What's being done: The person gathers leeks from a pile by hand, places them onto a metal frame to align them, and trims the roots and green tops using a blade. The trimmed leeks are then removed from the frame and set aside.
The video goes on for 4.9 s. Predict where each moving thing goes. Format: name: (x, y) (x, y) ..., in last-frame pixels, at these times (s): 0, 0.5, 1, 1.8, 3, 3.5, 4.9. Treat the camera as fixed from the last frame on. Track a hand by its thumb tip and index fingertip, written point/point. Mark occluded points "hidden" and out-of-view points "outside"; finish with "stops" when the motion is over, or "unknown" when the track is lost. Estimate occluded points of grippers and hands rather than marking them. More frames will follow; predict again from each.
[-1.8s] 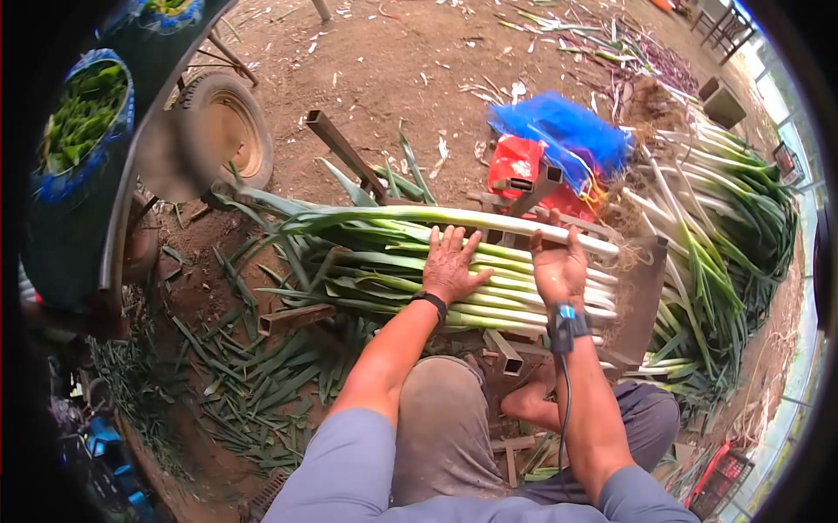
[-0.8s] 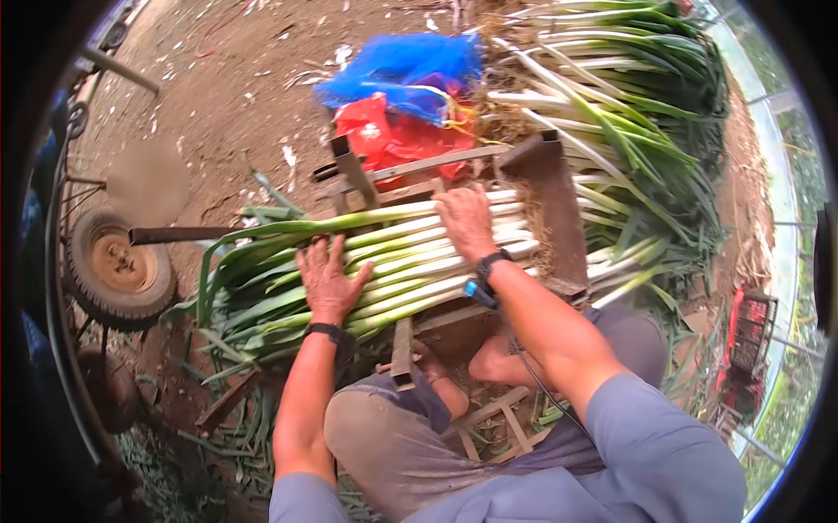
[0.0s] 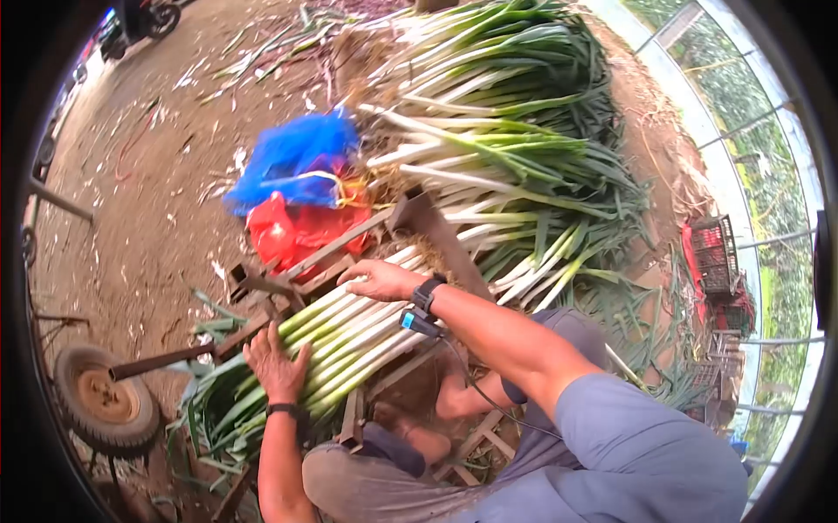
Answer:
thick leek with long green leaves: (478, 150) (478, 150) (517, 136) (473, 138) outside outside outside
left hand: (305, 348)/(270, 324) (303, 351)/(269, 324) (301, 352)/(269, 323) (301, 351)/(268, 323) (436, 490)/(403, 494) (490, 497)/(468, 489) outside/(486, 518)
right hand: (347, 290)/(342, 283) (468, 142)/(448, 157) (560, 132)/(545, 139) (452, 132)/(450, 147) (469, 405)/(449, 362) (512, 334)/(483, 357) (556, 273)/(531, 289)

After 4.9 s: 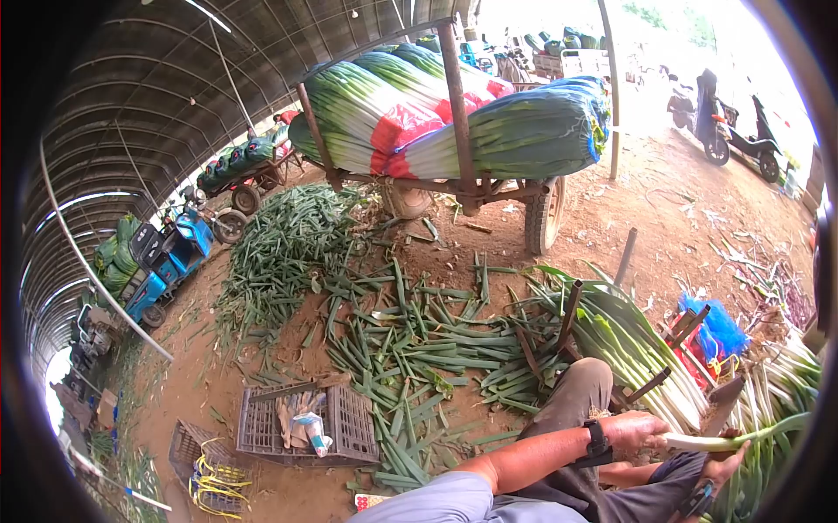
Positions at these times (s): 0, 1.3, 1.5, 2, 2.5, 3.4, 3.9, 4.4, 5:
thick leek with long green leaves: (740, 441) (745, 438) (749, 436) (751, 397) (732, 386) (631, 363) (622, 359) (619, 358) (615, 325)
left hand: (662, 443)/(663, 437) (663, 443)/(668, 432) (666, 443)/(671, 435) (673, 439)/(672, 441) (666, 426)/(678, 433) (617, 306)/(625, 306) (605, 330)/(617, 333) (602, 340)/(608, 335) (651, 334)/(653, 325)
right hand: (746, 439)/(739, 430) (754, 440)/(748, 430) (758, 436)/(753, 425) (730, 419)/(728, 401) (706, 419)/(709, 407) (696, 439)/(692, 439) (700, 428)/(711, 421) (698, 415)/(711, 399) (693, 341)/(700, 338)

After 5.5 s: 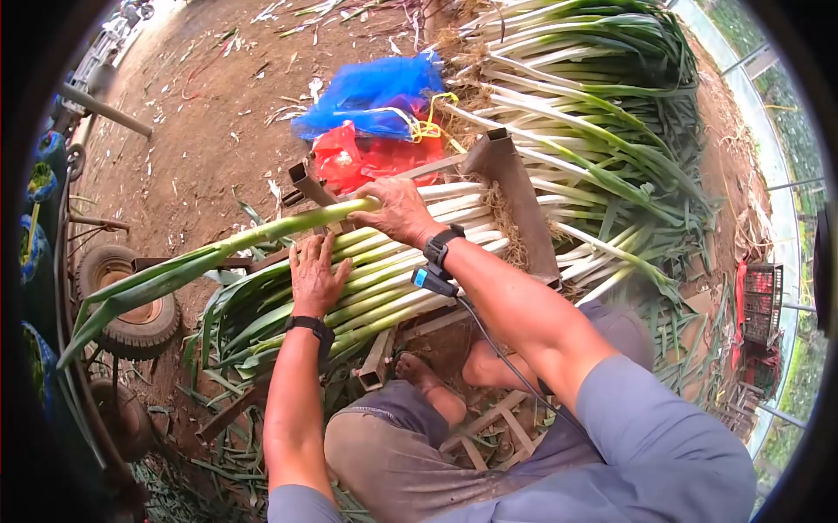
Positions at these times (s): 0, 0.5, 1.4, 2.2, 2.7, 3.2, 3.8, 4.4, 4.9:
thick leek with long green leaves: (308, 220) (322, 243) (340, 251) (328, 254) (328, 254) (328, 254) hidden hidden hidden
leek with pale green neck: hidden (578, 107) (578, 107) (581, 125) (621, 127) (481, 143) (301, 228) (318, 224) (307, 227)
left hand: (348, 262)/(331, 233) (347, 268)/(330, 239) (355, 258)/(323, 226) (352, 258)/(321, 225) (350, 256)/(319, 225) (355, 253)/(320, 225) (357, 254)/(322, 232) (346, 260)/(323, 237) (337, 242)/(310, 216)
right hand: (348, 222)/(357, 201) (387, 212)/(386, 205) (398, 213)/(394, 208) (570, 113)/(559, 125) (602, 111)/(611, 122) (430, 198)/(459, 143) (374, 214)/(365, 200) (378, 212)/(385, 203) (377, 209)/(387, 201)

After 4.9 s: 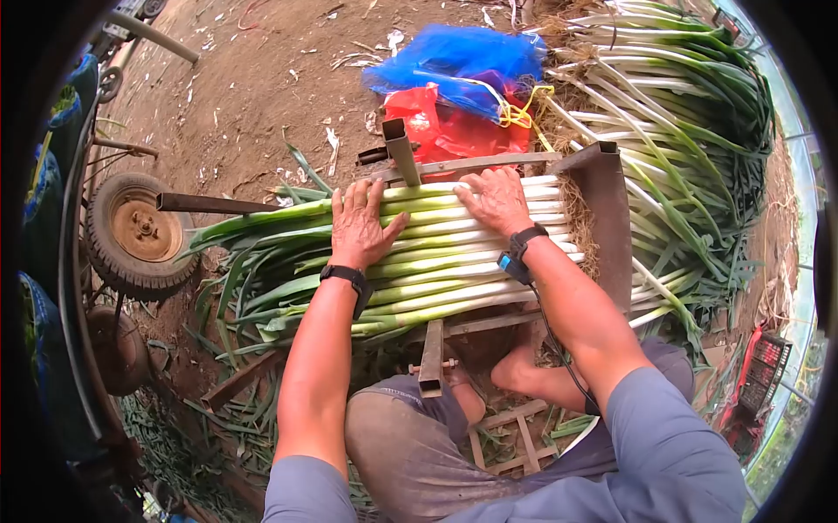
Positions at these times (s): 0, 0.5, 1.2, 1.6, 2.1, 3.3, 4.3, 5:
leek with pale green neck: (380, 196) (313, 213) hidden hidden hidden hidden hidden hidden
left hand: (404, 216)/(377, 180) (411, 223)/(380, 181) (322, 515)/(306, 506) outside outside outside outside outside
right hand: (457, 191)/(466, 184) (475, 191)/(468, 172) (571, 195)/(560, 176) (579, 204)/(563, 190) (644, 233)/(637, 223) (614, 239)/(594, 220) (548, 343)/(548, 305) (429, 407)/(416, 380)

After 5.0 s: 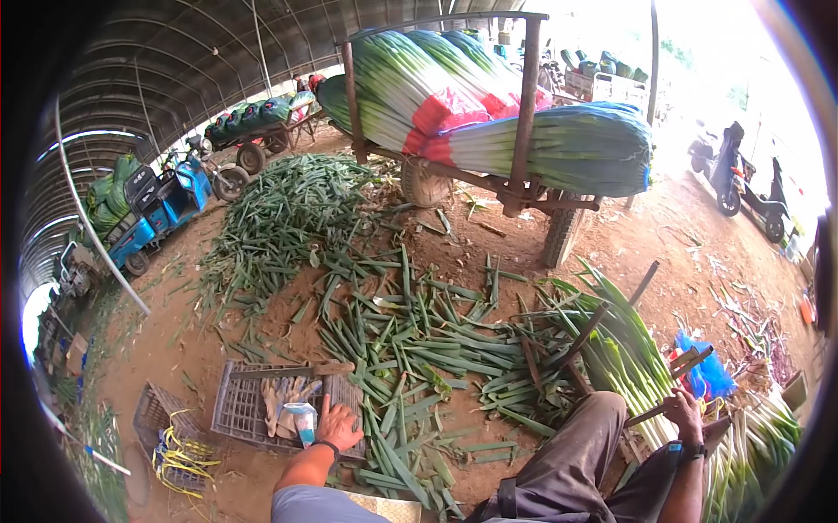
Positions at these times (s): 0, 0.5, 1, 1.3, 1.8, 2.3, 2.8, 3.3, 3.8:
right hand: (679, 393)/(673, 389) (692, 355)/(685, 351) unknown

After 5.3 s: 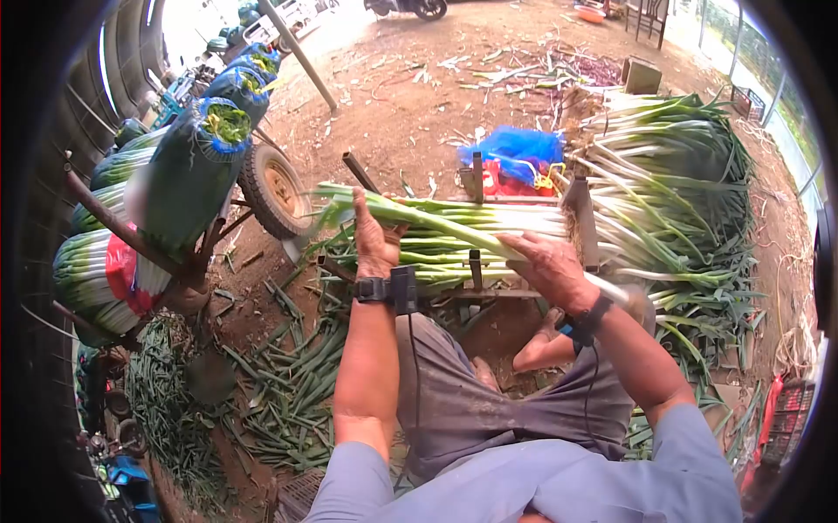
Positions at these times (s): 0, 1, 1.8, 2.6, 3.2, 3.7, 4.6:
thick leek with bushy roots: (465, 235) (458, 257) (450, 269) (490, 267) stops
left hand: (354, 189)/(383, 194) (337, 234)/(350, 237) (446, 273)/(443, 257) (497, 255)/(492, 253) (504, 267)/(497, 261) (505, 265)/(500, 258) (503, 263)/(500, 255)
right hand: (512, 266)/(502, 237) (515, 260)/(516, 251) (532, 282)/(529, 270) (587, 215)/(583, 216) (625, 232)/(636, 215) (613, 210)/(623, 192) (634, 239)/(633, 228)

